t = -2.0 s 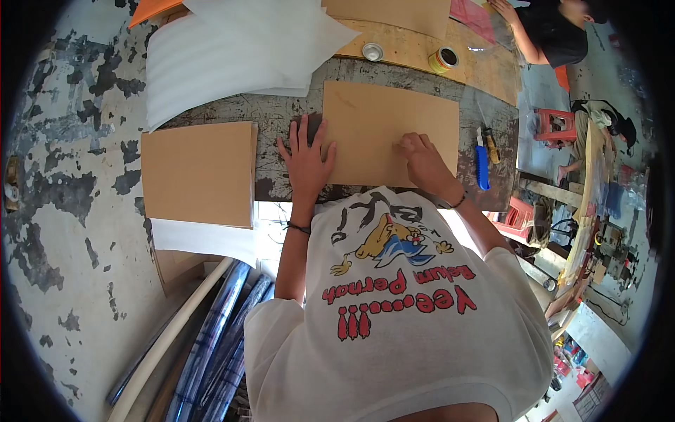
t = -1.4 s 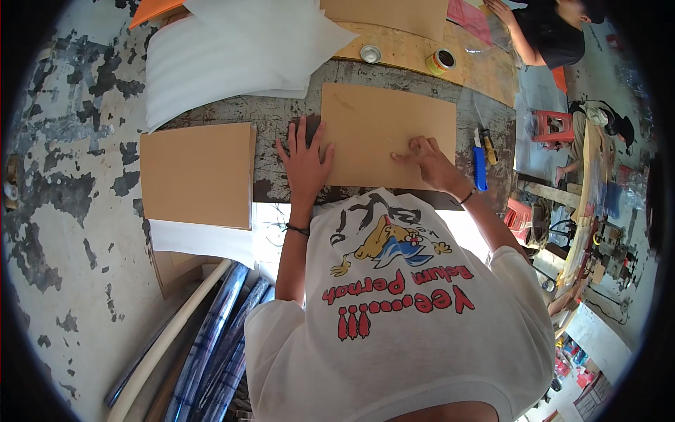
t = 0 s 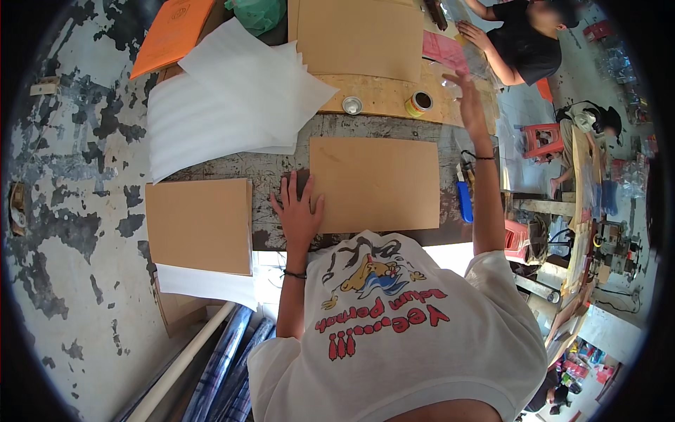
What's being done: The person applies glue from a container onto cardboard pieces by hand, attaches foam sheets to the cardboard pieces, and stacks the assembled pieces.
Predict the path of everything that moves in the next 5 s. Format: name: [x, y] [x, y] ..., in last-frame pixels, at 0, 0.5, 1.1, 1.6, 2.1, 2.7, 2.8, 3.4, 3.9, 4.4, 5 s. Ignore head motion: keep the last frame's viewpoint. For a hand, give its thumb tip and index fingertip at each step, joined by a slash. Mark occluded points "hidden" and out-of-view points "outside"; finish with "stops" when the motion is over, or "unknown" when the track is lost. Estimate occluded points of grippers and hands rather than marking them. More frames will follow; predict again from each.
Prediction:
right hand: [464, 75]/[447, 73] [454, 134]/[425, 128] [381, 208]/[378, 191] [426, 220]/[426, 203] [433, 235]/[432, 215] [428, 236]/[426, 217] [428, 232]/[425, 214] [439, 224]/[427, 200] [436, 205]/[425, 181] [445, 169]/[439, 144] [438, 176]/[427, 162]

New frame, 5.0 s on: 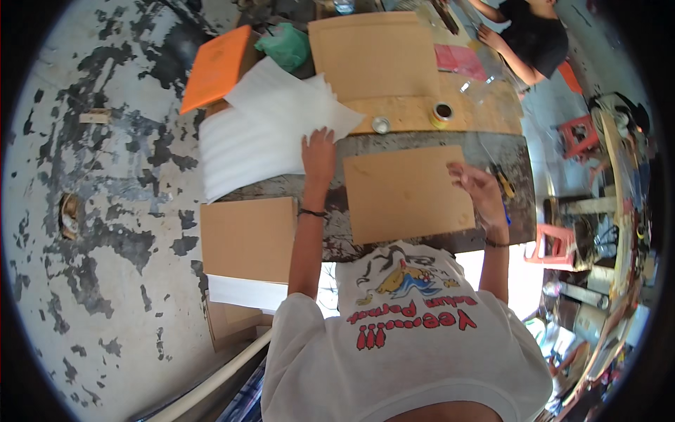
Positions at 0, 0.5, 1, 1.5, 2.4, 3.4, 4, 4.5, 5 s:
narrow white foam sheet: [292, 103] [385, 107] [378, 44] [378, 83] stops
wide white foam sheet: [248, 146] [248, 146] [248, 146] [249, 137] [409, 192] stops
left hand: [332, 143]/[328, 128] [399, 178]/[408, 155] [309, 154]/[271, 139] [277, 158]/[259, 144] [355, 184]/[340, 170] [370, 182]/[359, 163] [372, 181]/[359, 162] stops
right hand: [460, 176]/[450, 166] [448, 171]/[434, 157] [431, 82]/[434, 74] [419, 104]/[430, 93] [464, 180]/[465, 176] [461, 188]/[467, 183] [462, 163]/[469, 167] stops

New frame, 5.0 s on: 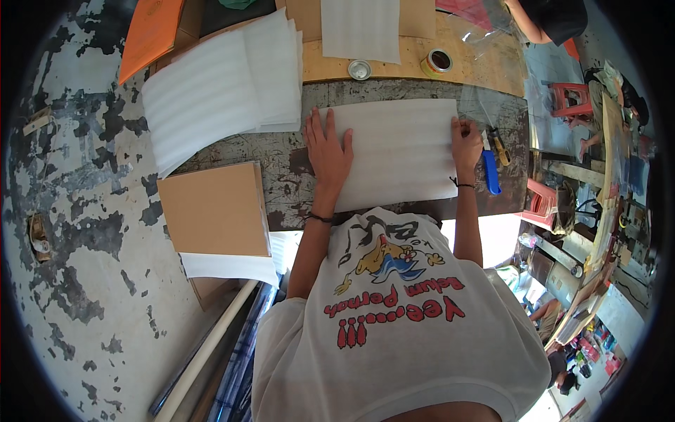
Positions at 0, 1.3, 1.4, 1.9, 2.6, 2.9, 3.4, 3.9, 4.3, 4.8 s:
brown cardboard sheet: hidden hidden hidden hidden hidden hidden [227, 223] [188, 234] [207, 212] [222, 205]
wide white foam sheet: [391, 153] [390, 149] [390, 149] [390, 149] [390, 151] [398, 158] [269, 222] hidden hidden hidden
left hand: [349, 131]/[329, 111] [357, 136]/[331, 109] [356, 137]/[330, 110] [359, 133]/[332, 107] [331, 125]/[307, 115] [321, 127]/[315, 120] [184, 220]/[176, 209] [156, 272]/[152, 265] [179, 249]/[173, 243] [173, 242]/[173, 240]
right hand: [454, 119]/[459, 125] [386, 155]/[392, 128] [408, 160]/[419, 133] [423, 160]/[438, 134] [447, 111]/[471, 99] [466, 115]/[481, 98] [420, 126]/[429, 49] [250, 268]/[236, 282] [267, 256]/[253, 265] [254, 211]/[235, 199]

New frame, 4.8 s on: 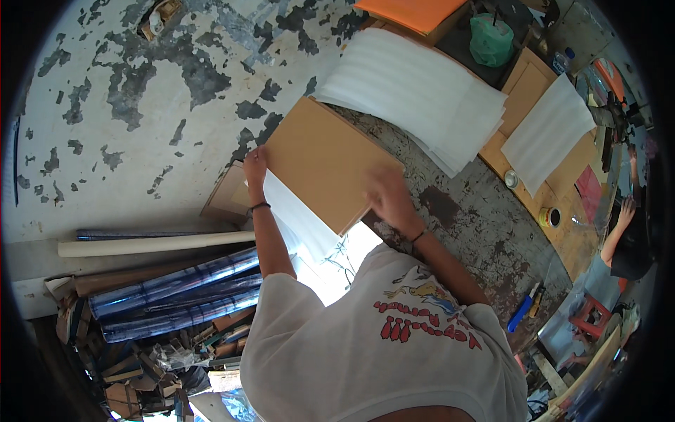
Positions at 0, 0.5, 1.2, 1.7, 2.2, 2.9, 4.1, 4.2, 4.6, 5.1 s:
narrow white foam sheet: [547, 134] [547, 134] [547, 134] [552, 133] [508, 65] [600, 139] stops
brown cardboard sheet: [523, 102] [523, 102] [523, 102] [523, 102] [523, 102] [523, 102] [596, 137] [597, 145] hidden [478, 246]
left hand: [260, 146]/[260, 144] [276, 136]/[273, 135] [502, 136]/[502, 119] [540, 132]/[537, 103] [463, 59]/[437, 50] [527, 104]/[513, 75] [573, 76]/[578, 65] [580, 76]/[586, 63] [586, 69]/[586, 48] [452, 190]/[453, 187]
right hand: [368, 195]/[368, 174] [389, 178]/[398, 152] [525, 219]/[525, 219] [497, 248]/[498, 251] [496, 247]/[496, 250] [493, 245]/[494, 247] [492, 242]/[494, 243] [492, 242]/[494, 243] [506, 245]/[506, 243] [508, 294]/[506, 283]

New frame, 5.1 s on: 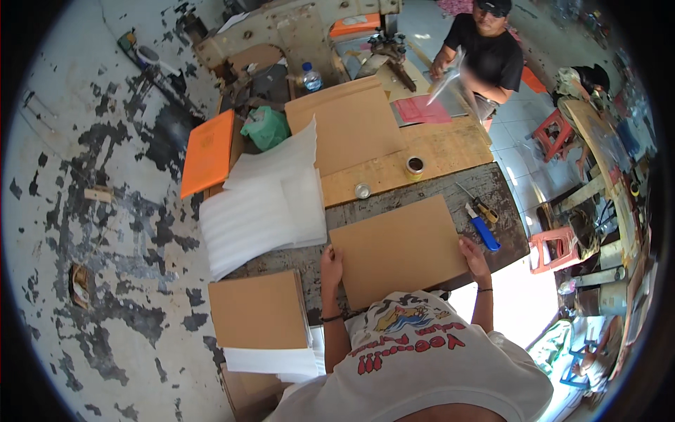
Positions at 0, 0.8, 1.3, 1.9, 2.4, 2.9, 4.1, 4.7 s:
narrow white foam sheet: [277, 172] [205, 100] [218, 129] [246, 135] stops
left hand: [341, 246]/[342, 242] [189, 122]/[189, 126] [192, 121]/[188, 117] [223, 137]/[223, 135] [274, 249]/[267, 238] [374, 293]/[347, 258] [368, 281]/[346, 259] [367, 282]/[346, 259]
right hand: [460, 240]/[453, 237] [457, 240]/[459, 238] [457, 241]/[460, 241] [460, 240]/[463, 241] [460, 224]/[464, 219] [417, 182]/[422, 164] [417, 162]/[421, 165] [433, 149]/[421, 160]

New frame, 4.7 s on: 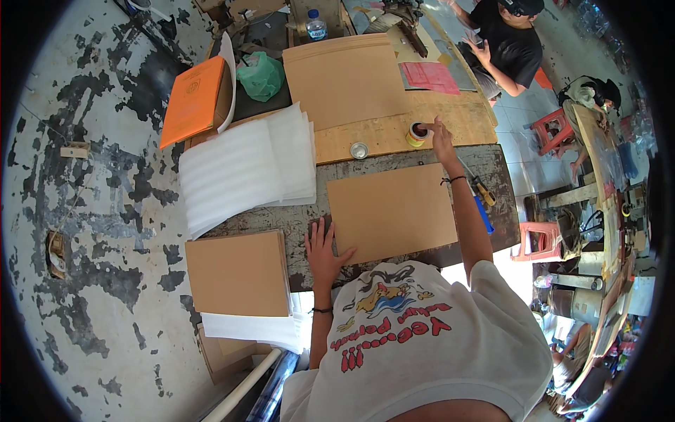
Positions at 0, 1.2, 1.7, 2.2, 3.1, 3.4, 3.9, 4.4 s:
right hand: [438, 117]/[422, 126] [418, 122]/[416, 134] [432, 117]/[419, 126] [454, 112]/[430, 117] [449, 130]/[406, 140] [365, 189]/[355, 196] [355, 208]/[350, 198] [409, 228]/[401, 214]

